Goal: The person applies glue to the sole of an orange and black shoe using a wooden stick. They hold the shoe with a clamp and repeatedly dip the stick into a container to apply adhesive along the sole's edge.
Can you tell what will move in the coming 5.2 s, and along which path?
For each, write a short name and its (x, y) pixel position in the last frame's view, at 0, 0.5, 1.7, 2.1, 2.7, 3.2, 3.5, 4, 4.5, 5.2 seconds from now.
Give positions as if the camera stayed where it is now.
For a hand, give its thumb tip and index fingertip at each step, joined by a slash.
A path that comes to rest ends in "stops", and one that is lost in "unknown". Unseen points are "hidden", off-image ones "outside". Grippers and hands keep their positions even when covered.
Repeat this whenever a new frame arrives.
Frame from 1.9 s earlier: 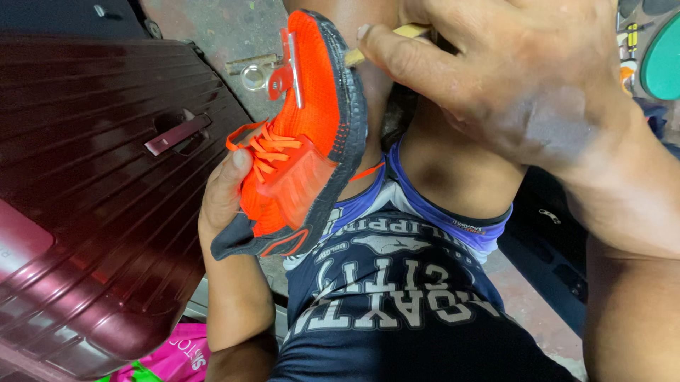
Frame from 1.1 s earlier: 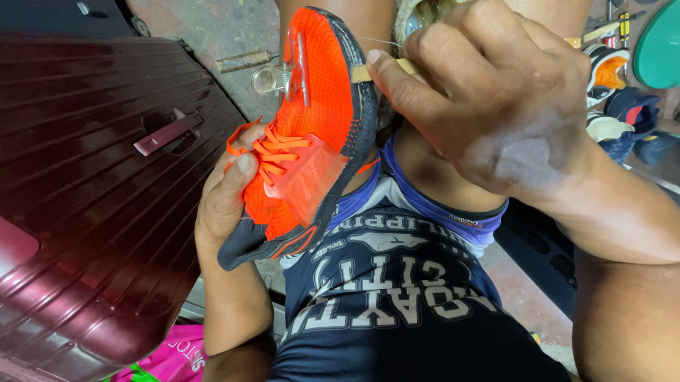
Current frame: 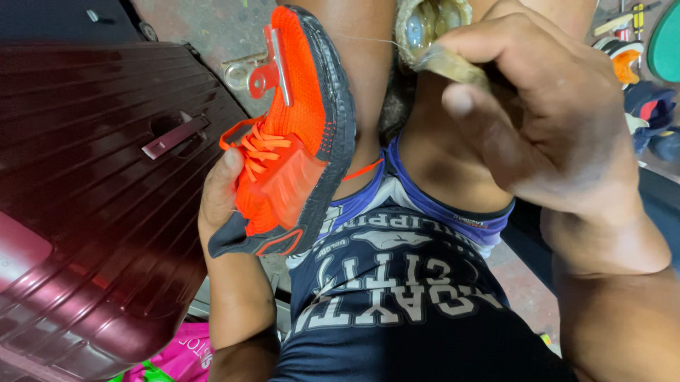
orange and black sneaker with metal clamp: (297, 140) (315, 146) (326, 137) (326, 136) (325, 140) (325, 152) (325, 154) (326, 158) (327, 149) (277, 158)
wooden glue stick: (455, 67) (604, 56) (422, 148) (427, 152) (433, 155) (448, 129) (455, 117) (444, 91) (426, 78) outside
left hand: (229, 153)/(278, 123) (253, 160)/(282, 132) (268, 158)/(294, 128) (267, 157)/(294, 127) (268, 161)/(294, 127) (277, 173)/(295, 137) (281, 175)/(298, 140) (288, 182)/(298, 145) (293, 162)/(311, 144) (238, 192)/(236, 148)
right hand: (453, 86)/(452, 61) (597, 35)/(568, 36) (414, 153)/(422, 146) (416, 161)/(427, 153) (429, 156)/(438, 143) (431, 131)/(444, 119) (440, 116)/(452, 106) (430, 94)/(445, 87) (413, 93)/(420, 78) (580, 16)/outside

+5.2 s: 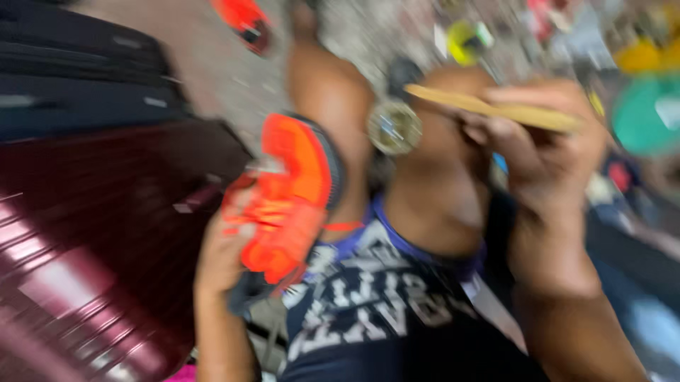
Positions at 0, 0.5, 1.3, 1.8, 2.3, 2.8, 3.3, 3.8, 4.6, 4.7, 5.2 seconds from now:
orange and black sneaker with metal clamp: (288, 202) (301, 208) (322, 209) (324, 206) (328, 207) (328, 206) (331, 206) (335, 211) (322, 220) (323, 219) (303, 228)
wooden glue stick: (492, 108) (436, 149) (450, 162) (410, 156) (405, 160) (413, 162) (410, 153) (562, 157) (457, 144) (421, 150) (387, 133)
left hand: (252, 225)/(257, 191) (267, 225)/(283, 189) (285, 215)/(306, 195) (286, 214)/(308, 195) (293, 216)/(309, 194) (293, 214)/(310, 193) (301, 218)/(309, 194) (300, 230)/(309, 196) (266, 232)/(300, 195) (265, 232)/(298, 195) (254, 220)/(306, 195)
right hand: (502, 120)/(509, 107) (424, 154)/(431, 135) (453, 158)/(453, 147) (402, 159)/(413, 155) (394, 163)/(399, 155) (405, 163)/(414, 160) (413, 158)/(415, 154) (591, 174)/(565, 158) (465, 150)/(449, 144) (422, 161)/(412, 147) (389, 141)/(391, 144)

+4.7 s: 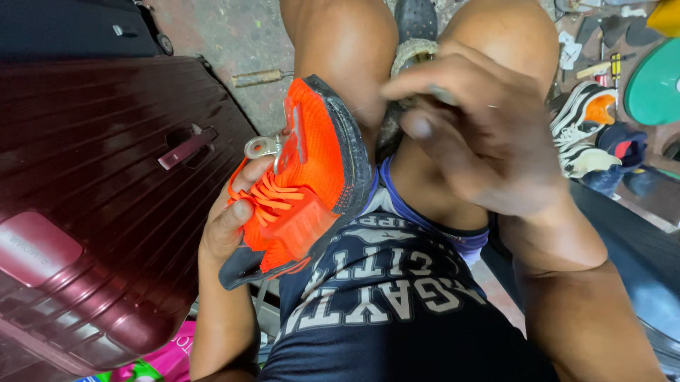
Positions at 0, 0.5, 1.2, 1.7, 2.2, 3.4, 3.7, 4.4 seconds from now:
orange and black sneaker with metal clamp: (306, 187) (283, 198) (286, 184) (289, 182) (291, 181) (290, 188) stops
wooden glue stick: (425, 98) (383, 77) (335, 89) (334, 85) (344, 110) (482, 76) (523, 66) (434, 81)
left hand: (239, 209)/(274, 161) (224, 195)/(283, 159) (230, 180)/(273, 163) (234, 176)/(280, 160) (235, 175)/(284, 162) (234, 202)/(267, 163) (238, 212)/(268, 165) (239, 225)/(258, 163)
right hand: (428, 112)/(413, 94) (386, 88)/(387, 92) (339, 96)/(333, 85) (340, 88)/(347, 83) (348, 116)/(351, 105) (574, 64)/(547, 68) (500, 66)/(498, 55) (437, 89)/(426, 75)

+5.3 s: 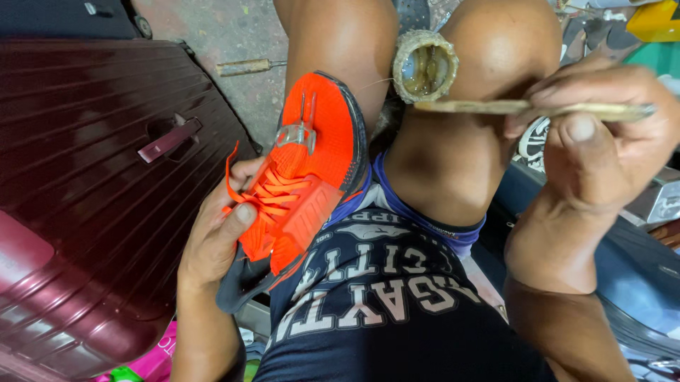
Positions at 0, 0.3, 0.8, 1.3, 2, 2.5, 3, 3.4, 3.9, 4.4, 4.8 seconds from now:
orange and black sneaker with metal clamp: (300, 186) (304, 194) (304, 203) (304, 201) (305, 198) (298, 201) (297, 200) (299, 198) (303, 197) stops
wooden glue stick: (531, 108) (508, 138) (430, 128) (418, 127) (416, 127) (486, 94) (456, 76) (449, 77) (529, 113) (473, 129) (425, 123)
left hand: (250, 210)/(271, 167) (257, 211)/(278, 176) (255, 206)/(284, 181) (256, 205)/(284, 183) (257, 200)/(285, 179) (256, 209)/(278, 177) (251, 201)/(270, 174) (251, 202)/(271, 170) (258, 203)/(283, 177) stops
right hand: (556, 106)/(545, 94) (551, 140)/(522, 129) (453, 145)/(448, 128) (439, 142)/(436, 129) (437, 144)/(436, 134) (499, 107)/(498, 92) (458, 91)/(463, 71) (456, 95)/(460, 83) (562, 90)/(558, 95) (519, 144)/(502, 136) (454, 136)/(453, 125)

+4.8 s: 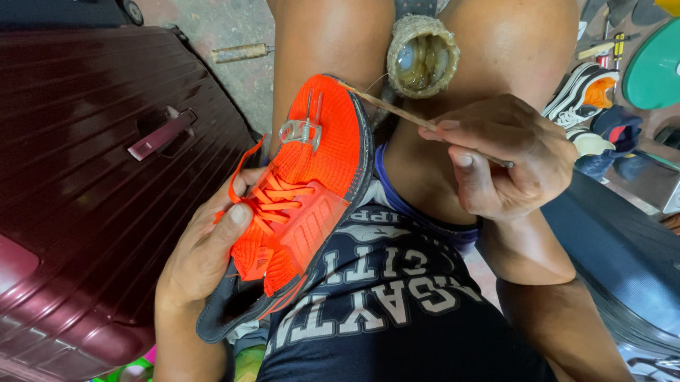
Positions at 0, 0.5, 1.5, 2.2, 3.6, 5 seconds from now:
wooden glue stick: (425, 124) (419, 126) (428, 117) (411, 129) (501, 93) (422, 126)
right hand: (457, 138)/(456, 126) (447, 134)/(443, 128) (457, 138)/(459, 120) (425, 158)/(425, 136) (525, 102)/(532, 90) (458, 146)/(458, 138)

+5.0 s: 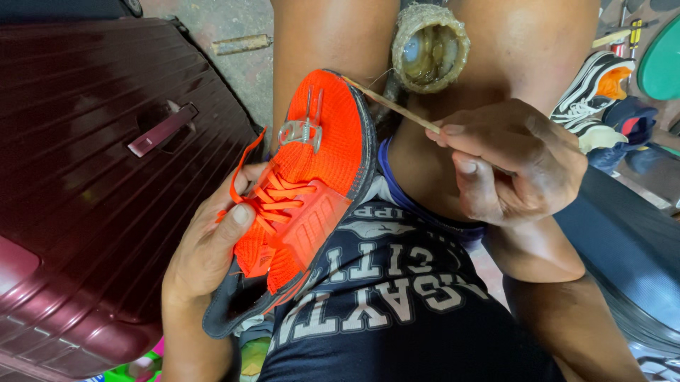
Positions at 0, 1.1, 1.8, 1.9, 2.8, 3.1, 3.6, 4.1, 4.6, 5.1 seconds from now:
orange and black sneaker with metal clamp: (303, 195) (305, 194) (306, 192) (307, 192) (309, 194) (308, 193) (313, 194) (327, 204) (328, 201) (316, 194)
wooden glue stick: (427, 125) (432, 129) (424, 129) (422, 129) (424, 132) (418, 130) (598, 63) (412, 49) (367, 53) (545, 93)
left hand: (249, 207)/(279, 174) (254, 211)/(278, 167) (255, 207)/(278, 165) (257, 207)/(277, 165) (259, 208)/(277, 165) (261, 210)/(277, 166) (262, 227)/(274, 162) (275, 249)/(291, 172) (274, 244)/(293, 167) (253, 221)/(285, 164)
right hand: (465, 146)/(464, 138) (465, 138)/(459, 135) (454, 138)/(451, 136) (454, 142)/(448, 138) (451, 139)/(447, 137) (446, 142)/(441, 140) (625, 152)/(624, 90) (435, 105)/(432, 64) (391, 134)/(409, 86) (601, 132)/(606, 99)

